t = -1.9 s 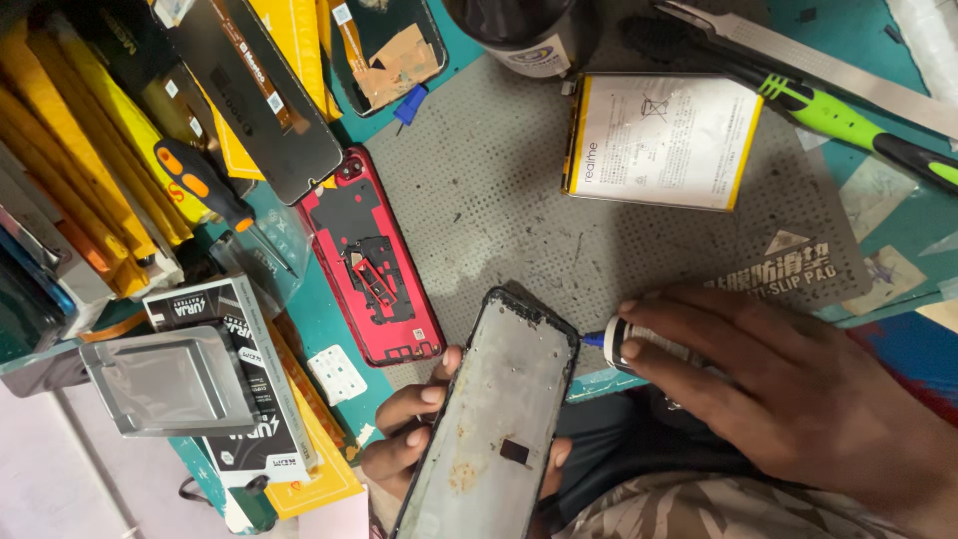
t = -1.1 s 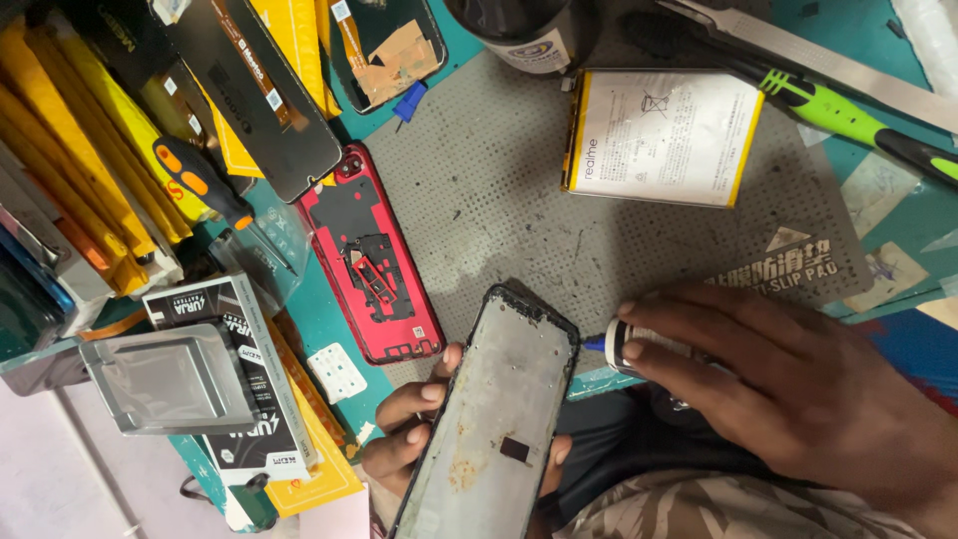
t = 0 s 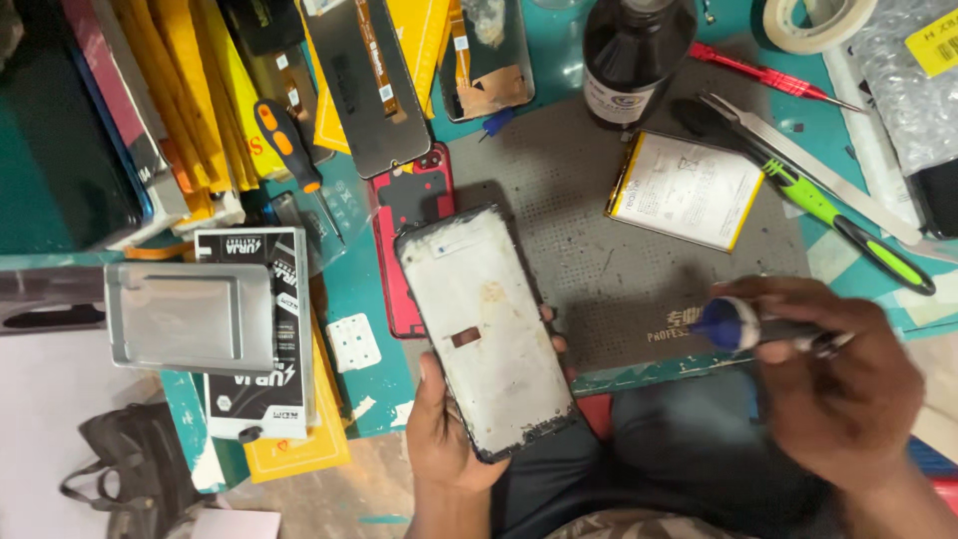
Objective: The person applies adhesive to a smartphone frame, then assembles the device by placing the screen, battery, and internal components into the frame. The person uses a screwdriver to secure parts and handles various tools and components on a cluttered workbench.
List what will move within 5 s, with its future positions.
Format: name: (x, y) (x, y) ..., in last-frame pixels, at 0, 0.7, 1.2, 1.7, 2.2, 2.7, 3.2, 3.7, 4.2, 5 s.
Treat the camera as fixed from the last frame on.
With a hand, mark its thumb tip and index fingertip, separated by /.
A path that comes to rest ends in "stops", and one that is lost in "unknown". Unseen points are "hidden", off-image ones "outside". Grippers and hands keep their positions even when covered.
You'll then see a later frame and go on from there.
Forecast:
silver phone frame with black rim: (485, 332) (506, 323) (514, 323) (515, 325) (514, 327) (515, 326) (519, 328) (519, 329) (517, 329) (536, 319)
glue tube with blue nozzle: (766, 329) (654, 381) (649, 379) (648, 380) (652, 373) (650, 372) (655, 367) (655, 368) (671, 349) (883, 231)
left hand: (416, 359)/(505, 295) (430, 333)/(516, 285) (439, 332)/(522, 287) (440, 335)/(520, 287) (441, 336)/(518, 289) (442, 337)/(520, 288) (444, 337)/(518, 288) (443, 340)/(517, 290) (439, 341)/(522, 288) (407, 329)/(532, 285)
right hand: (763, 336)/(779, 306) (658, 405)/(639, 374) (652, 407)/(637, 377) (650, 411)/(636, 374) (653, 405)/(637, 368) (651, 405)/(635, 369) (657, 403)/(642, 365) (658, 404)/(641, 365) (665, 374)/(661, 357) (912, 291)/(856, 246)

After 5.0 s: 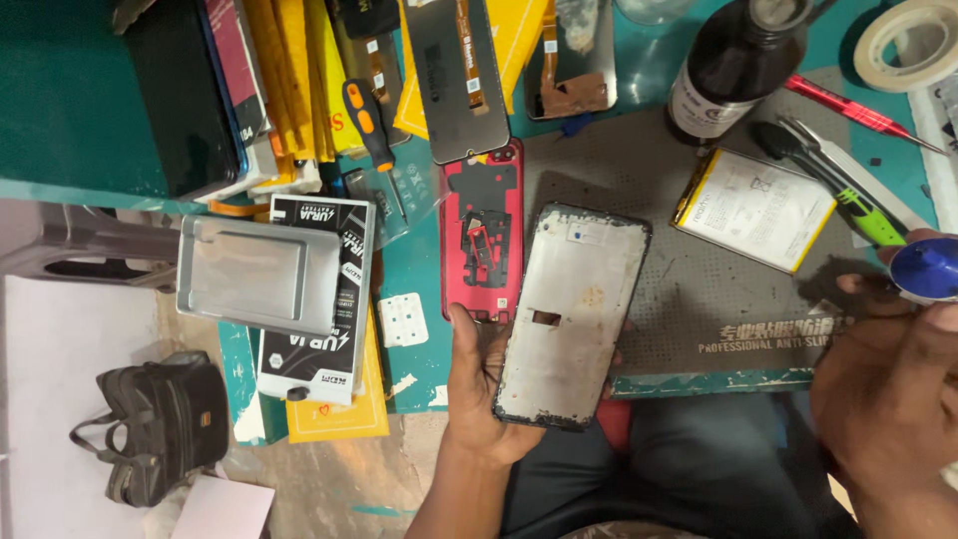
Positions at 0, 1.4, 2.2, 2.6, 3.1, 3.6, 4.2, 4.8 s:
silver phone frame with black rim: (572, 317) (590, 311) (590, 315) (589, 315) (590, 316) (591, 316) (590, 317) (578, 310)
glue tube with blue nozzle: (931, 271) (598, 380) (602, 378) (600, 379) (602, 371) (608, 365) (607, 363) outside
left hand: (445, 311)/(571, 284) (429, 371)/(578, 307) (429, 374)/(576, 309) (427, 372)/(580, 307) (429, 376)/(580, 308) (430, 377)/(580, 306) (427, 374)/(579, 303) (430, 348)/(572, 290)
right hand: (956, 331)/(901, 283) (608, 400)/(602, 385) (602, 402)/(602, 379) (607, 401)/(600, 380) (601, 403)/(601, 376) (611, 389)/(607, 370) (610, 394)/(606, 368) (940, 266)/outside

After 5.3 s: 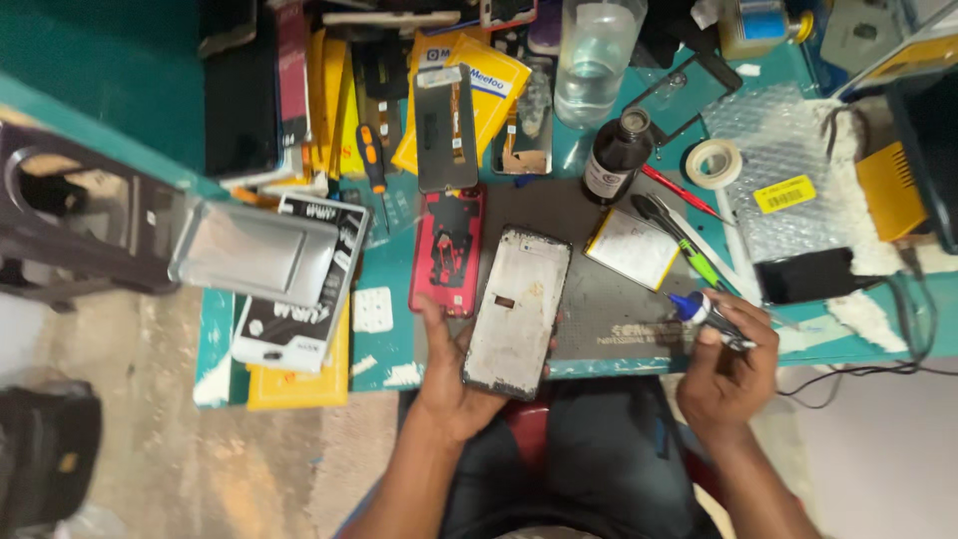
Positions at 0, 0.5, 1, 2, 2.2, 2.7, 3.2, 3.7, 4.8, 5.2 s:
silver phone frame with black rim: (518, 311) (538, 277) stops
glue tube with blue nozzle: (714, 319) (717, 322) (719, 316) (660, 389) (542, 442) (452, 417) (452, 425) (505, 416) (536, 457) (538, 457)
small blue glue cap: (525, 180) (525, 180) (525, 180) (525, 180) (525, 180) (572, 232) (622, 289) (676, 349) (627, 416) (622, 416)
left hand: (413, 300)/(533, 294) (467, 265)/(536, 264) (414, 358)/(472, 294) (544, 523)/(526, 429) (543, 466)/(541, 407) (451, 413)/(465, 380) (449, 420)/(469, 389) (525, 416)/(530, 382) (575, 470)/(562, 419) (576, 470)/(563, 420)
right hand: (706, 328)/(727, 312) (709, 331)/(724, 311) (713, 325)/(727, 309) (668, 397)/(653, 382) (555, 463)/(561, 424) (549, 222)/(513, 205) (520, 211)/(504, 198) (664, 357)/(673, 341) (627, 430)/(645, 408) (624, 431)/(639, 409)

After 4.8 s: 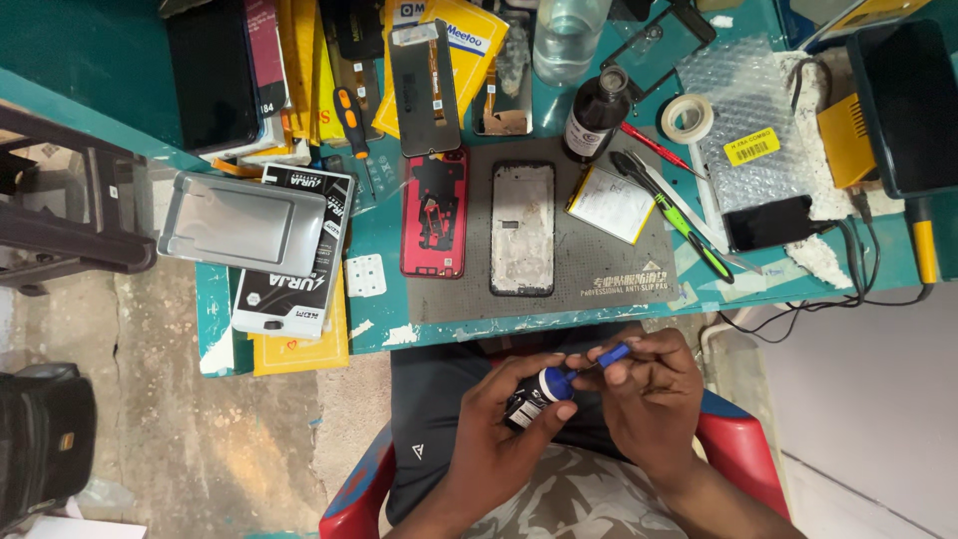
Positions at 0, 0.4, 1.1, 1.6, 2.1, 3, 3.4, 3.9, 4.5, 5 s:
small blue glue cap: (614, 355) (609, 356) (603, 356) (602, 355) (597, 357) (621, 365) (608, 380) (595, 383) (591, 381) (578, 374)
left hand: (572, 406)/(557, 361) (572, 407)/(557, 362) (568, 408)/(556, 362) (569, 407)/(555, 365) (564, 404)/(551, 363) (572, 420)/(556, 375) (568, 425)/(551, 387) (565, 422)/(547, 386) (563, 420)/(546, 387) (556, 411)/(547, 377)
right hand: (616, 368)/(632, 346) (613, 369)/(626, 348) (609, 368)/(619, 347) (608, 368)/(617, 345) (600, 372)/(617, 351) (629, 380)/(643, 352) (606, 395)/(635, 373) (596, 397)/(623, 376) (589, 395)/(618, 375) (587, 390)/(600, 366)

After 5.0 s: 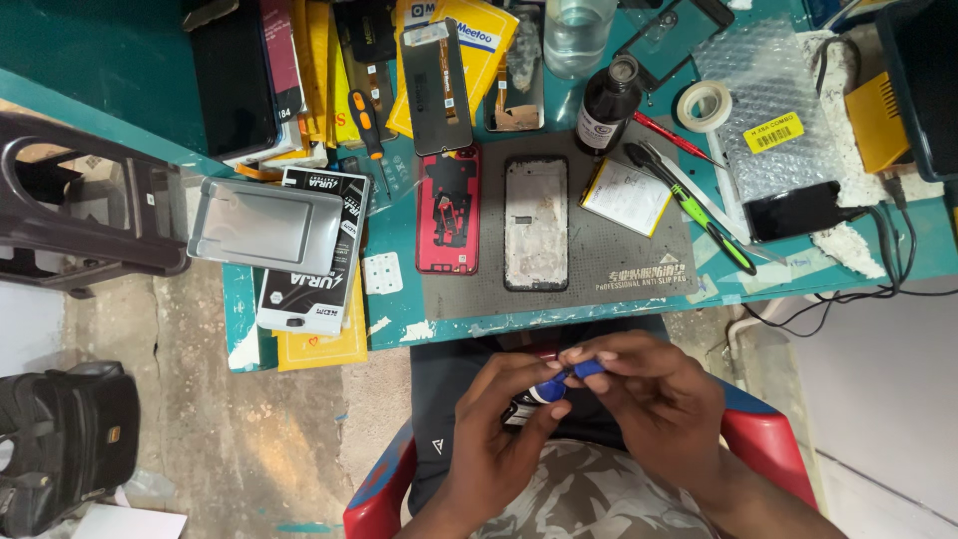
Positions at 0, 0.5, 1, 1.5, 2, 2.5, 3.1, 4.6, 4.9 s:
glue tube with blue nozzle: (531, 400) (525, 397) (520, 375) (502, 300) (491, 130) (496, 148) stops
small blue glue cap: (587, 367) (565, 371) (552, 353) (537, 284) (522, 196) (506, 109) stops
replacement screen with orange flex cable: (437, 87) (437, 87) (437, 87) (437, 87) (437, 87) (425, 69) (554, 249) (639, 378) (697, 344)
left hand: (565, 405)/(556, 371) (563, 400)/(517, 352) (549, 379)/(525, 349) (525, 311)/(509, 293) (512, 117)/(482, 113) (460, 103)/(382, 46) (523, 304)/(520, 210) (526, 344)/(520, 253) (564, 228)/(485, 176)
right hand: (597, 384)/(610, 359) (576, 381)/(584, 369) (559, 341)/(575, 339) (603, 305)/(620, 305) (627, 279)/(634, 288) (627, 281)/(633, 291) (711, 257)/(655, 258) (719, 389)/(616, 366) (793, 366)/(678, 324)

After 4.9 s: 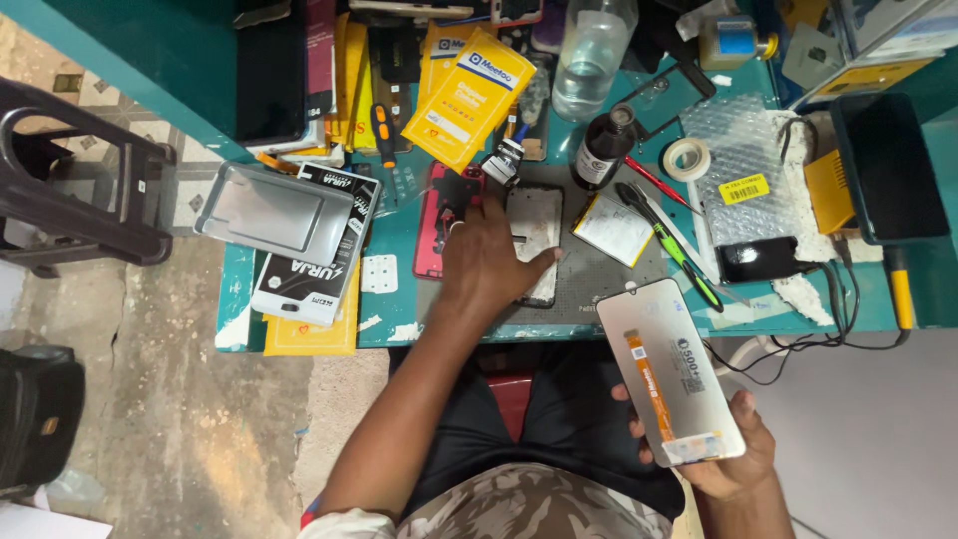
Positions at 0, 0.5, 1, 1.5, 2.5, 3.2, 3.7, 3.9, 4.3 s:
silver phone frame with black rim: (536, 243) (532, 238) (541, 283) (535, 282) (531, 296) (545, 308) (566, 355) (562, 365) (583, 380)
replacement screen with orange flex cable: (669, 373) (689, 353) (688, 351) (690, 345) (662, 314) (634, 321) (679, 339) (685, 342) (677, 321)
left hand: (557, 255)/(490, 201) (539, 293)/(498, 222) (504, 312)/(562, 225) (470, 307)/(495, 194) (486, 261)/(498, 208) (507, 268)/(501, 210) (518, 412)/(552, 215) (516, 413)/(579, 228) (531, 425)/(597, 238)
right hand: (753, 396)/(653, 354) (772, 372)/(672, 336) (771, 374)/(675, 335) (777, 365)/(677, 328) (676, 378)/(680, 307) (660, 399)/(676, 300) (765, 388)/(661, 305) (770, 388)/(658, 313) (773, 368)/(677, 332)

